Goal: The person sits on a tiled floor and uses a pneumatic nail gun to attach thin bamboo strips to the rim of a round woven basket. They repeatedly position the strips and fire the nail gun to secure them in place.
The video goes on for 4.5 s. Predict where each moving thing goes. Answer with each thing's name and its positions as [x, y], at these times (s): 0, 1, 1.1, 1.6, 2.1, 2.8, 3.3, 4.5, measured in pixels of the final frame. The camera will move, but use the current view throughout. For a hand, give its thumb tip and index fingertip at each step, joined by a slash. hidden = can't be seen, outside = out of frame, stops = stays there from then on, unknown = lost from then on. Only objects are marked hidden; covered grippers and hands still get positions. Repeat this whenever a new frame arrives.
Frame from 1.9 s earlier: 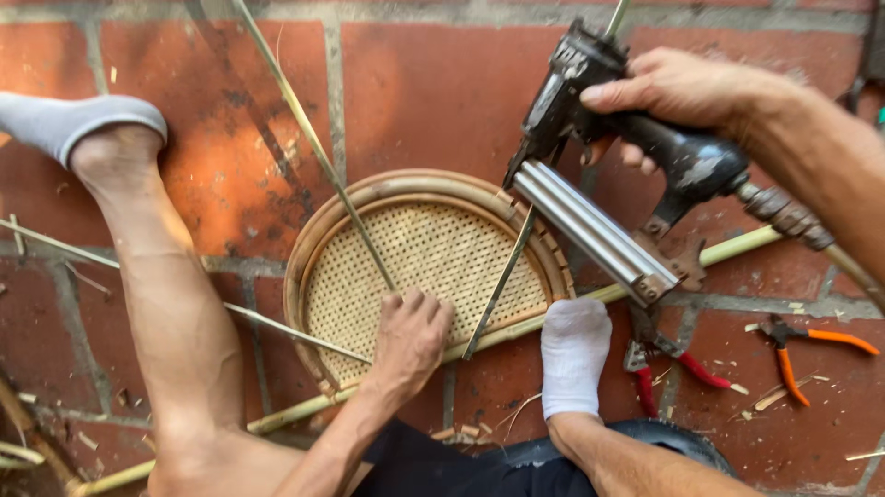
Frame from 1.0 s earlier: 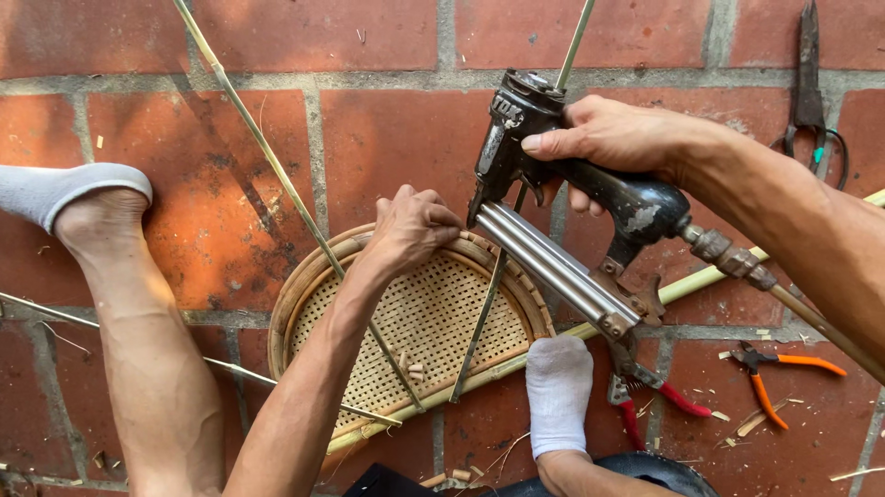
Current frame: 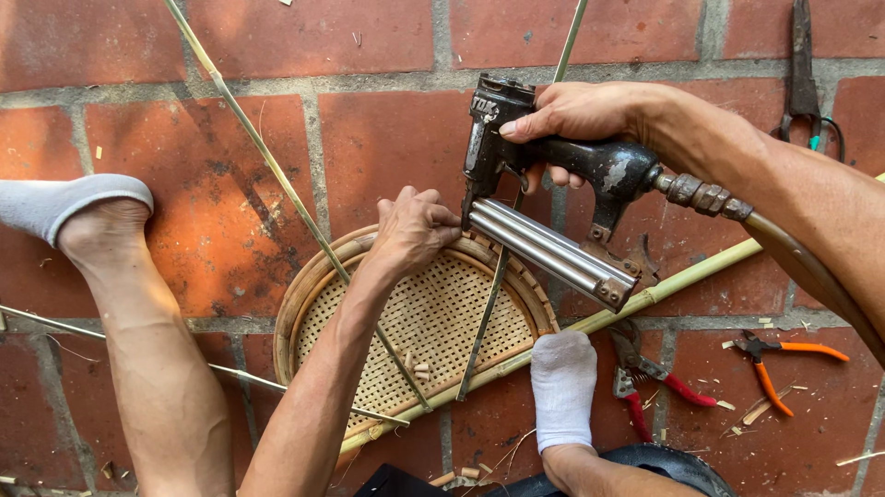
black pneumatic nail gun: [556, 177] [714, 369] [721, 364] [692, 309] [665, 274] [657, 271] [578, 238] [533, 223]
left hand: [462, 235]/[460, 230] [460, 237]/[461, 242] [472, 253]/[471, 257] [386, 333]/[380, 322] [402, 399]/[396, 389] [400, 352]/[398, 342] [462, 285]/[463, 279] [461, 285]/[459, 282]
right hand: [507, 131]/[514, 157] [727, 409]/[730, 369] [737, 418]/[734, 370] [676, 326]/[705, 290] [655, 304]/[691, 236] [664, 312]/[675, 241] [528, 197]/[541, 208] [484, 180]/[503, 216]

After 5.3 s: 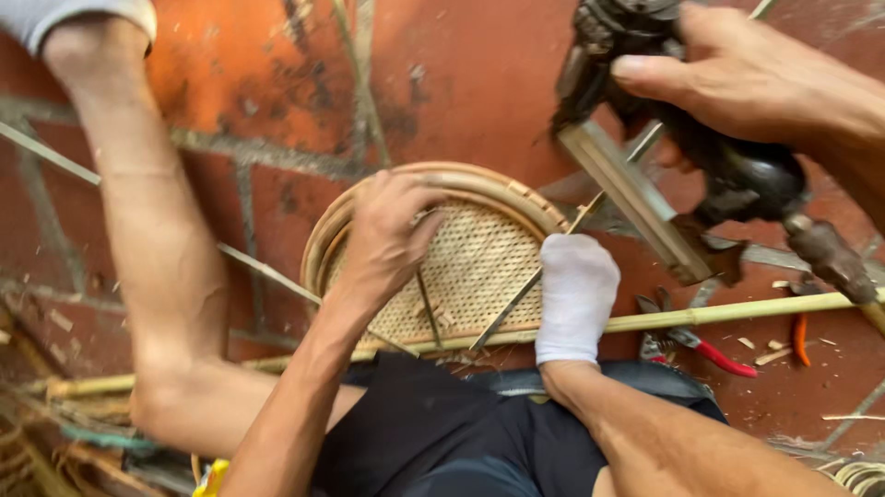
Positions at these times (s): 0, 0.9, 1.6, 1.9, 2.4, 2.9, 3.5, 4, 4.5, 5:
black pneumatic nail gun: [664, 131] [621, 144] [611, 144] [602, 135] [590, 132] [601, 121] [602, 117] [601, 117] [600, 117] [616, 156]
left hand: [441, 218]/[439, 201] [493, 196]/[489, 193] [495, 192]/[493, 188] [492, 188]/[489, 191] [480, 188]/[486, 188] [469, 184]/[488, 185] [464, 180]/[489, 182] [466, 180]/[491, 187] [467, 178]/[492, 180] [409, 301]/[405, 298]
right hand: [620, 79]/[629, 84] [572, 138]/[618, 76] [549, 90]/[565, 107] [549, 74]/[557, 116] [544, 74]/[551, 114] [556, 60]/[560, 102] [555, 59]/[561, 99] unknown

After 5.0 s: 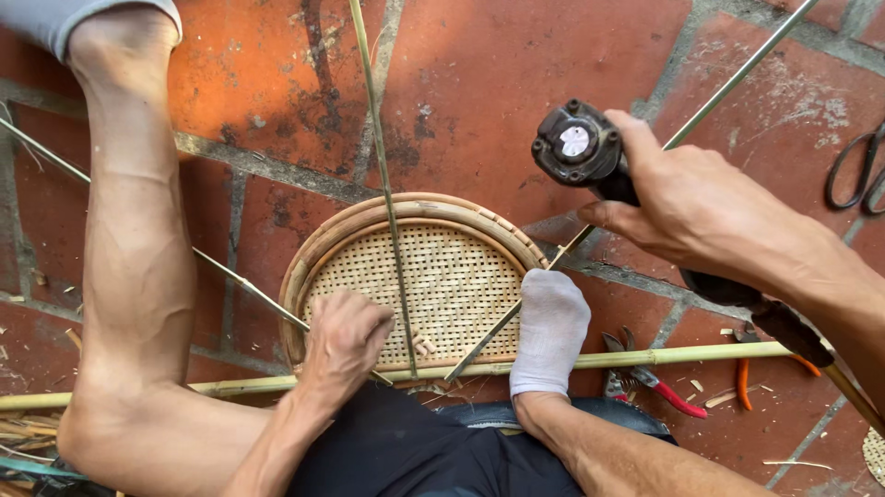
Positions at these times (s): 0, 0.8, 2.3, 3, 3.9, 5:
black pneumatic nail gun: [615, 186] [618, 188] [572, 143] [571, 139] [586, 190] [593, 179]
left hand: [393, 312]/[388, 309] [442, 299]/[438, 300] [467, 199]/[462, 198] [469, 203]/[463, 202] [418, 339]/[415, 342] [451, 195]/[453, 197]
right hand: [586, 209]/[606, 117] [590, 205]/[622, 130] [527, 86]/[538, 128] [523, 82]/[533, 120] [560, 206]/[588, 126] [560, 188]/[592, 132]

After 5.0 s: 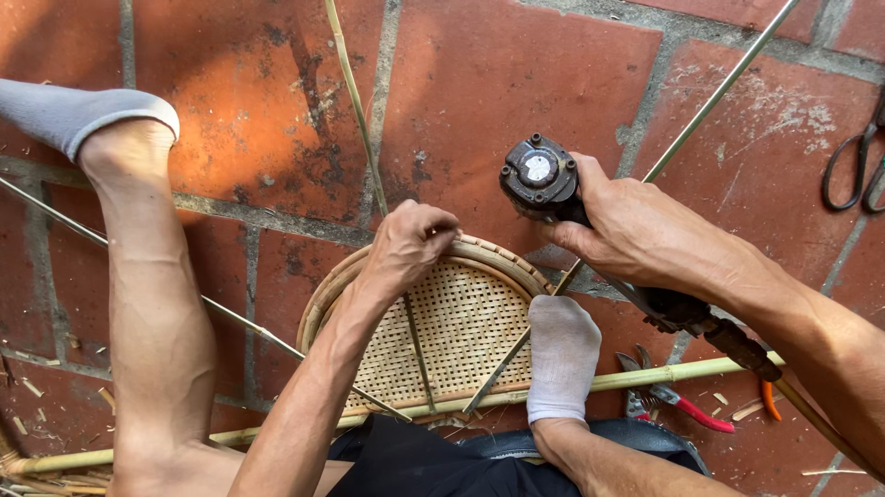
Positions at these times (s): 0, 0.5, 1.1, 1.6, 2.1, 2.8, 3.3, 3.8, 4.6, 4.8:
black pneumatic nail gun: [578, 211] [572, 200] [535, 184] [527, 170] [527, 165] [566, 213] [569, 235] [568, 228] [571, 216] [566, 216]
left hand: [451, 230]/[454, 232] [440, 229]/[448, 228] [421, 214]/[427, 228] [428, 219]/[429, 224] [429, 223]/[433, 226] [417, 384]/[406, 365] [398, 368]/[394, 364] [387, 377]/[392, 360] [405, 299]/[399, 299] [439, 217]/[434, 214]
right hand: [547, 223]/[574, 166] [511, 177]/[526, 159] [480, 135]/[503, 152] [472, 126]/[492, 151] [473, 125]/[489, 152] [548, 237]/[563, 158] [542, 254]/[563, 174] [542, 248]/[564, 166] [548, 237]/[556, 153] [545, 235]/[555, 152]

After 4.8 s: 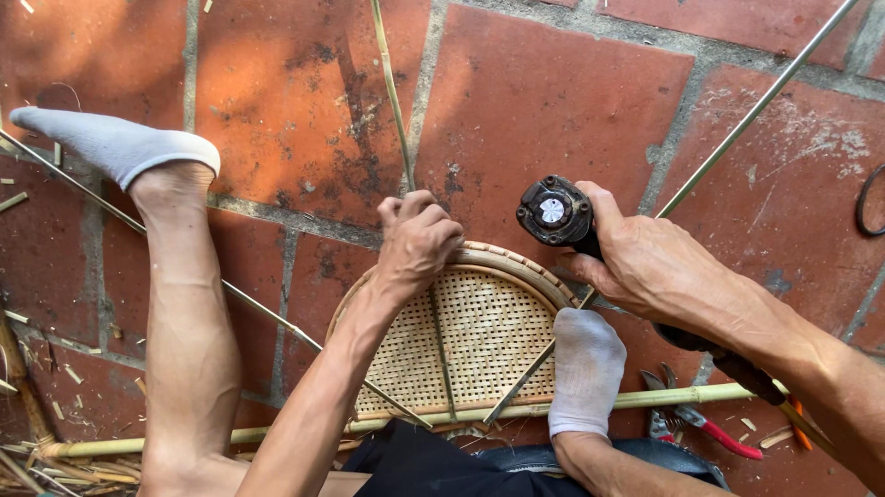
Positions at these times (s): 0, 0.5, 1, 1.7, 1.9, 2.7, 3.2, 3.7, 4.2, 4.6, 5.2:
black pneumatic nail gun: [588, 242] [611, 223] [606, 212] [535, 197] [536, 191] [517, 174] [517, 172] [568, 198] [573, 238] [599, 271] [608, 247]
left hand: [461, 237]/[457, 234] [457, 244]/[459, 243] [454, 239]/[459, 238] [446, 234]/[447, 241] [452, 239]/[450, 240] [445, 244]/[447, 247] [443, 244]/[447, 247] [423, 354]/[416, 342] [432, 366]/[430, 352] [428, 368]/[428, 358] [377, 343]/[382, 326]
right hand: [567, 260]/[578, 180] [582, 223]/[607, 183] [559, 190]/[593, 163] [476, 155]/[504, 168] [477, 156]/[502, 170] [459, 148]/[484, 167] [455, 151]/[485, 167] [533, 211]/[559, 142] [562, 250]/[577, 187] [561, 274]/[589, 217] [579, 255]/[611, 177]

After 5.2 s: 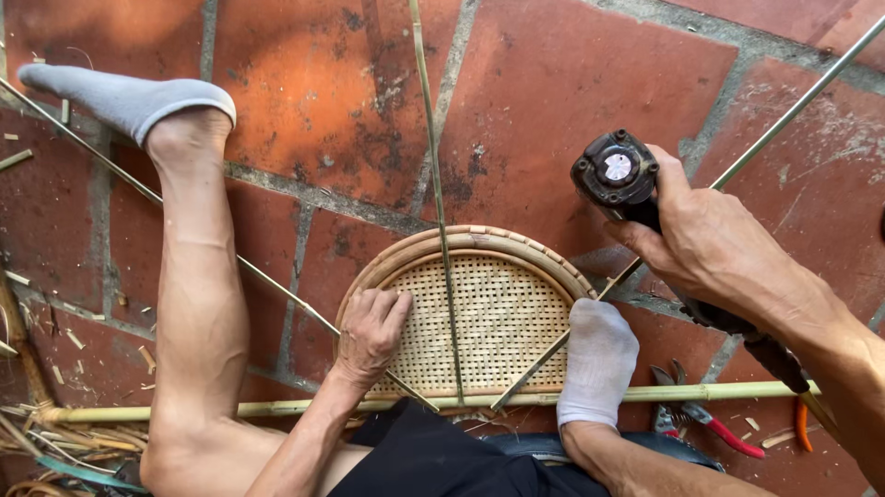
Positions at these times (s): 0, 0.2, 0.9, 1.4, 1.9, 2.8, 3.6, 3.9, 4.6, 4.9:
black pneumatic nail gun: [643, 214] [643, 213] [646, 202] [562, 183] [537, 158] [533, 148] [532, 149] [530, 149] stops
short rattan piece: hidden hidden [437, 224] [455, 225] stops
left hand: [402, 309]/[408, 293] [401, 299]/[401, 302] [430, 229]/[434, 227] [446, 229]/[443, 222] stops
right hand: [613, 221]/[649, 145] [610, 219]/[644, 145] [609, 211]/[640, 136] [523, 149]/[525, 147] [498, 151]/[517, 147] [492, 152]/[510, 150] [494, 145]/[511, 146] [494, 145]/[508, 146] [495, 144]/[506, 143] [493, 141]/[503, 140]

